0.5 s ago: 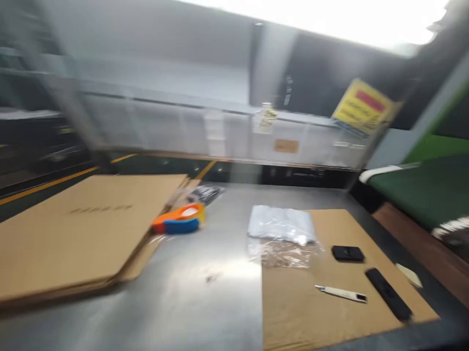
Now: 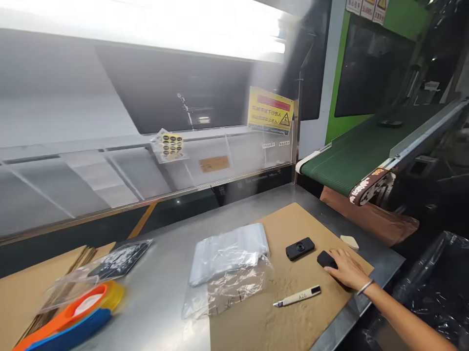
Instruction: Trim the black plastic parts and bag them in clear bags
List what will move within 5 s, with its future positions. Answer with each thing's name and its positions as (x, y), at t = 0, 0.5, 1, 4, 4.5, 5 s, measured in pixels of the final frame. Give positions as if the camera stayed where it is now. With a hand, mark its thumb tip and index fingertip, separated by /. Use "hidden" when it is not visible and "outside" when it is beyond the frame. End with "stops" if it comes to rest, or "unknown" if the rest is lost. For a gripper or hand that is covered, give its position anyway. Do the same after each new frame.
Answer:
black plastic housing: (333, 266) (326, 289) (303, 350) hidden hidden hidden
beige wedge sponge: (350, 241) (350, 241) (350, 241) hidden hidden (346, 309)
right hand: (328, 268)/(325, 256) (335, 301)/(327, 276) outside/(301, 319) outside unknown

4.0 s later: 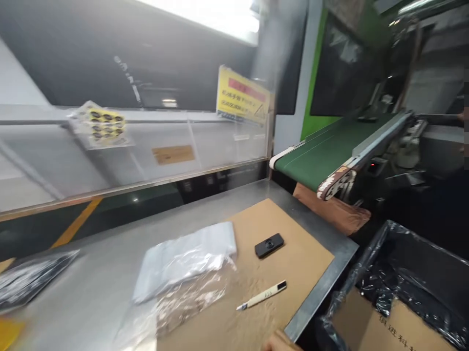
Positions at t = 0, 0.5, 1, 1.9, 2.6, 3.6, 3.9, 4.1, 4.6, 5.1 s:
beige wedge sponge: hidden hidden (309, 305) (278, 330) outside (260, 329) (282, 277) (291, 268) stops

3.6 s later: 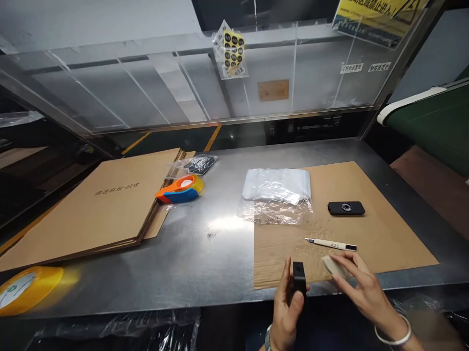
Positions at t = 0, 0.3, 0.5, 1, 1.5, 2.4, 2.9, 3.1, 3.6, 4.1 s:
black plastic housing: (305, 303) (300, 297) (300, 301) (301, 297) (311, 294) (306, 303) (287, 288) (280, 281) (263, 278) (261, 278)
beige wedge sponge: (332, 266) (357, 242) (366, 240) stops
cream utility knife: (331, 244) (331, 244) (331, 244) (331, 244) (331, 244) (331, 244) (326, 244) (330, 246) (307, 317) (299, 326)
right hand: (337, 274)/(330, 257) (353, 243)/(357, 232) (363, 241)/(369, 234) (363, 242)/(371, 234) (314, 274)/(309, 276) (312, 268)/(313, 286) (328, 247)/(323, 241) (327, 244)/(324, 247) (305, 314)/(304, 333) (295, 320)/(310, 348)

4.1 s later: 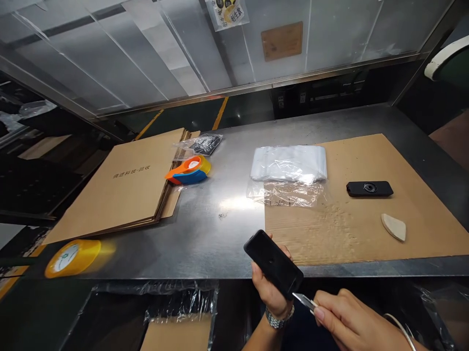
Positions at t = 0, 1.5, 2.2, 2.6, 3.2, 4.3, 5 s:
black plastic housing: (273, 264) (271, 272) (266, 271) (261, 277) (263, 279) (271, 267) (274, 268)
cream utility knife: (314, 308) (317, 312) (317, 301) (312, 304) (314, 304) (320, 290) (322, 293)
left hand: (253, 260)/(270, 236) (251, 282)/(267, 246) (247, 285)/(259, 247) (240, 296)/(251, 254) (245, 307)/(252, 255) (251, 262)/(266, 240) (256, 268)/(268, 244)
right hand: (313, 309)/(328, 338) (315, 311)/(330, 340) (318, 307)/(318, 322) (325, 317)/(307, 289) (332, 317)/(309, 289) (331, 298)/(315, 277) (331, 300)/(317, 282)

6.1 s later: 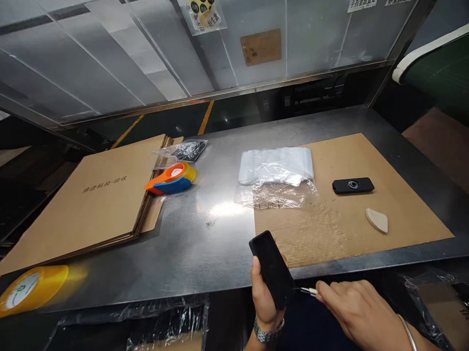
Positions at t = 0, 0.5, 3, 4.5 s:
black plastic housing: (272, 269) (268, 272) (316, 288) (305, 285)
cream utility knife: (315, 292) (322, 319) (325, 252) (324, 255)
left hand: (257, 256)/(278, 249) (252, 271)/(264, 247) (294, 271)/(315, 281) (289, 261)/(314, 272)
right hand: (322, 297)/(325, 305) (309, 303)/(319, 334) (310, 253)/(321, 267) (315, 258)/(327, 273)

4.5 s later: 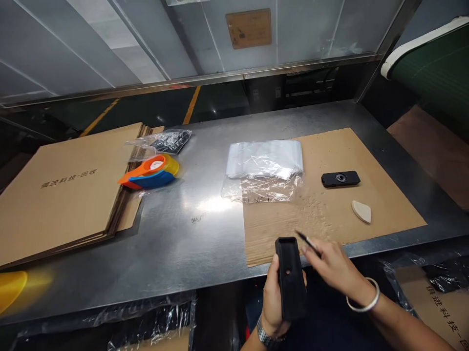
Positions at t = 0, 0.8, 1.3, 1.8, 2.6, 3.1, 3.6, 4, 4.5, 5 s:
black plastic housing: (291, 278) (281, 261) (283, 232) (279, 233) (279, 233) (279, 233) (279, 233) (279, 233) (283, 241) (296, 236)
cream utility knife: (311, 247) (321, 215) (339, 226) stops
small clear plastic bag: hidden hidden hidden hidden hidden hidden (282, 183) (271, 188) (257, 211) (256, 217)
left hand: (277, 254)/(302, 263) (271, 245)/(285, 240) (278, 216)/(273, 207) (272, 190)/(272, 184) (272, 167)/(275, 167) (272, 163)/(275, 163) (270, 168)/(272, 167) (278, 197)/(278, 196) (255, 227)/(260, 217) (256, 234)/(259, 228)
right hand: (303, 250)/(314, 263) (322, 219)/(319, 216) (281, 190)/(279, 190) (275, 179)/(277, 176) (282, 178)/(280, 179) (284, 180)/(279, 178) (292, 183)/(288, 192) (287, 202)/(285, 205) (287, 223)/(282, 218) (298, 239)/(299, 248)

